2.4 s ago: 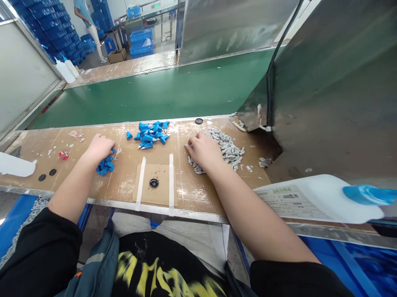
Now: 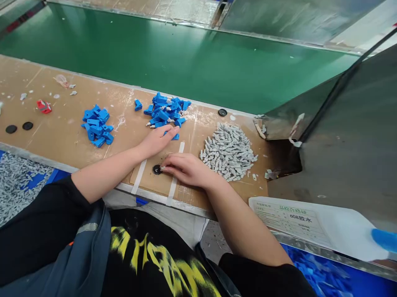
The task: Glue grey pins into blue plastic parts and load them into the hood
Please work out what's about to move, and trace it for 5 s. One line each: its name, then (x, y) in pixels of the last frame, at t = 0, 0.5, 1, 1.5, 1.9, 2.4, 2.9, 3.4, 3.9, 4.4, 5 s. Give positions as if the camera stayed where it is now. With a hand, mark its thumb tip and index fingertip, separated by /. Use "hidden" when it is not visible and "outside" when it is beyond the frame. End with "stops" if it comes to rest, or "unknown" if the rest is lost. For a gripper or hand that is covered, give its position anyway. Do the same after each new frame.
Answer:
blue plastic part: (175, 136) (174, 139) (174, 138) (174, 139) (174, 139) (168, 123) (141, 115) hidden hidden hidden hidden
grey pin: (161, 167) (168, 160) (183, 138) (179, 140) (178, 140) hidden hidden hidden hidden hidden hidden
blue plastic part: hidden hidden hidden hidden hidden hidden hidden hidden hidden (112, 94) (146, 116)
grey pin: hidden hidden hidden hidden hidden hidden (201, 135) (198, 135) (194, 134) (191, 133) (180, 134)
left hand: (180, 127)/(170, 139) (179, 125)/(168, 141) (178, 124)/(167, 141) (178, 126)/(164, 139) (177, 126)/(165, 139) (166, 120)/(162, 127) (143, 117)/(139, 111) (104, 113)/(97, 110) (105, 115)/(99, 114) (108, 84)/(115, 91) (156, 119)/(149, 113)
right hand: (164, 169)/(161, 171) (171, 159)/(170, 160) (184, 137)/(183, 137) (181, 142)/(180, 142) (179, 140)/(178, 143) (199, 132)/(203, 134) (206, 137)/(206, 139) (204, 135)/(204, 136) (204, 136)/(203, 136) (192, 136)/(186, 133) (181, 135)/(175, 132)

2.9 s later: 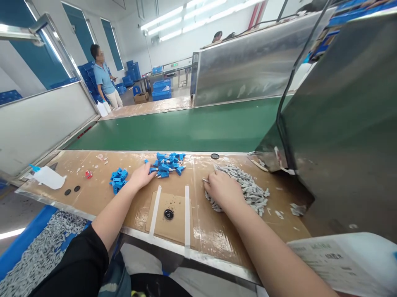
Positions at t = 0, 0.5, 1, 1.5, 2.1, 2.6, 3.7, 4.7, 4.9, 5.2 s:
blue plastic part: hidden hidden hidden (132, 161) (153, 171) (152, 172) (156, 168) (167, 175) (169, 176) (172, 178)
grey pin: (205, 181) (201, 180) (197, 180) (192, 179) (184, 181) (184, 183) (185, 180) (177, 194) (171, 208) (171, 212)
left hand: (154, 172)/(152, 168) (127, 172)/(123, 170) (128, 173)/(124, 173) (129, 156)/(134, 159) (159, 172)/(155, 169) (153, 165)/(155, 169) (162, 168)/(161, 169) (172, 174)/(172, 176) (174, 176)/(174, 178) (178, 179)/(177, 179)
right hand: (209, 181)/(212, 184) (207, 180)/(208, 181) (207, 181)/(207, 181) (194, 181)/(189, 180) (185, 182)/(181, 180) (184, 184)/(180, 182) (182, 182)/(181, 181) (179, 194)/(176, 194) (178, 209)/(171, 209) (177, 215)/(170, 218)

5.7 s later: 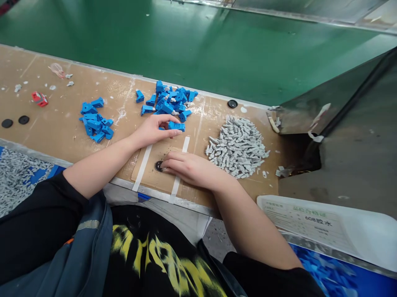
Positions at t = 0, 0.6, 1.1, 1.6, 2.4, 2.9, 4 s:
blue plastic part: (177, 126) (177, 130) (175, 131) (175, 130) (148, 102) hidden hidden
grey pin: (162, 166) (189, 132) (183, 134) (181, 132) hidden hidden hidden
grey pin: hidden hidden hidden hidden hidden (176, 142) (164, 166)
left hand: (185, 133)/(179, 127) (183, 137)/(180, 132) (181, 137)/(177, 132) (182, 137)/(177, 131) (154, 106)/(149, 89) (153, 108)/(155, 92) (176, 115)/(166, 129)
right hand: (167, 170)/(161, 170) (192, 128)/(188, 130) (185, 135)/(183, 138) (184, 135)/(179, 135) (210, 125)/(208, 131) (178, 145)/(171, 144) (166, 167)/(163, 166)

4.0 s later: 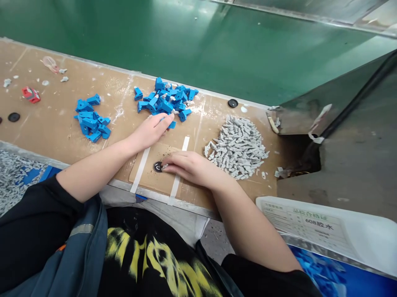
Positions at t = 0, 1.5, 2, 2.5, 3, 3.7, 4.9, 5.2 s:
blue plastic part: (172, 125) (170, 131) (151, 78) hidden hidden hidden hidden hidden
grey pin: (163, 167) (176, 132) hidden hidden hidden hidden hidden hidden
left hand: (176, 114)/(165, 129) (171, 118)/(161, 135) (160, 77)/(146, 92) (116, 122)/(108, 115) (114, 146)/(108, 137) (119, 146)/(111, 137) (140, 74)/(153, 96) (145, 76)/(159, 93)
right hand: (165, 169)/(162, 167) (178, 134)/(175, 136) (212, 137)/(213, 139) (214, 133)/(212, 141) unknown

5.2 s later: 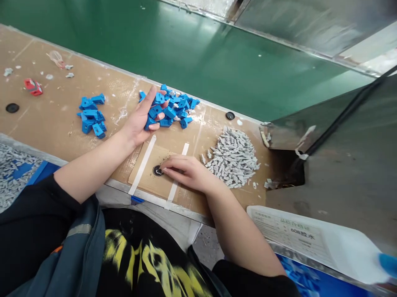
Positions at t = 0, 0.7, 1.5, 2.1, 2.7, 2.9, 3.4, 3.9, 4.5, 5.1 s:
blue plastic part: (158, 100) (172, 138) (169, 145) (174, 140) (171, 138) (171, 138) (152, 94) hidden hidden hidden
grey pin: (161, 168) (201, 144) (182, 143) (186, 142) (178, 141) (177, 140) hidden hidden hidden hidden
blue plastic part: (150, 123) hidden hidden hidden hidden hidden hidden (153, 114) (173, 143) hidden
left hand: (154, 81)/(164, 98) (179, 143)/(177, 138) (168, 146)/(159, 145) (180, 147)/(171, 141) (179, 144)/(174, 139) (179, 144)/(175, 138) (159, 99)/(154, 89) (164, 96)/(165, 97) (190, 147)/(180, 147) (84, 81)/(81, 86)
right hand: (164, 171)/(160, 172) (206, 137)/(203, 140) (187, 143)/(184, 146) (186, 141)/(181, 142) (181, 144)/(178, 143) (183, 144)/(178, 143) (222, 136)/(216, 138) (215, 147)/(214, 149) (188, 147)/(186, 147) (194, 155)/(205, 159)

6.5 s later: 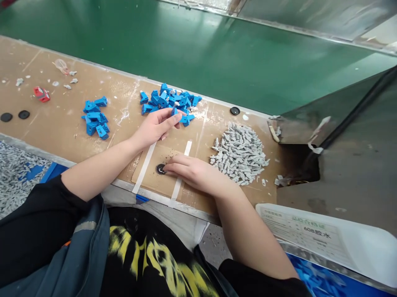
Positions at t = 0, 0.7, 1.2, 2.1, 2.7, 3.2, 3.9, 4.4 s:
blue plastic part: (176, 114) (185, 132) (180, 129) (180, 130) (158, 102) hidden hidden hidden
grey pin: (164, 168) (200, 134) (188, 133) (185, 134) hidden hidden hidden hidden
blue plastic part: hidden hidden hidden hidden hidden (150, 100) (169, 117) (172, 137)
grey pin: hidden hidden hidden hidden (201, 132) (168, 161) (164, 168) (195, 139)
left hand: (186, 113)/(184, 119) (188, 138)/(188, 131) (182, 134)/(184, 130) (182, 134)/(182, 129) (161, 109)/(164, 94) (163, 96)/(160, 84) (173, 122)/(179, 117) (182, 145)/(176, 138)
right hand: (169, 174)/(161, 172) (206, 131)/(201, 135) (189, 136)/(182, 134) (185, 136)/(184, 138) (201, 135)/(199, 137) (175, 161)/(166, 159) (168, 173)/(160, 172) (201, 136)/(195, 141)

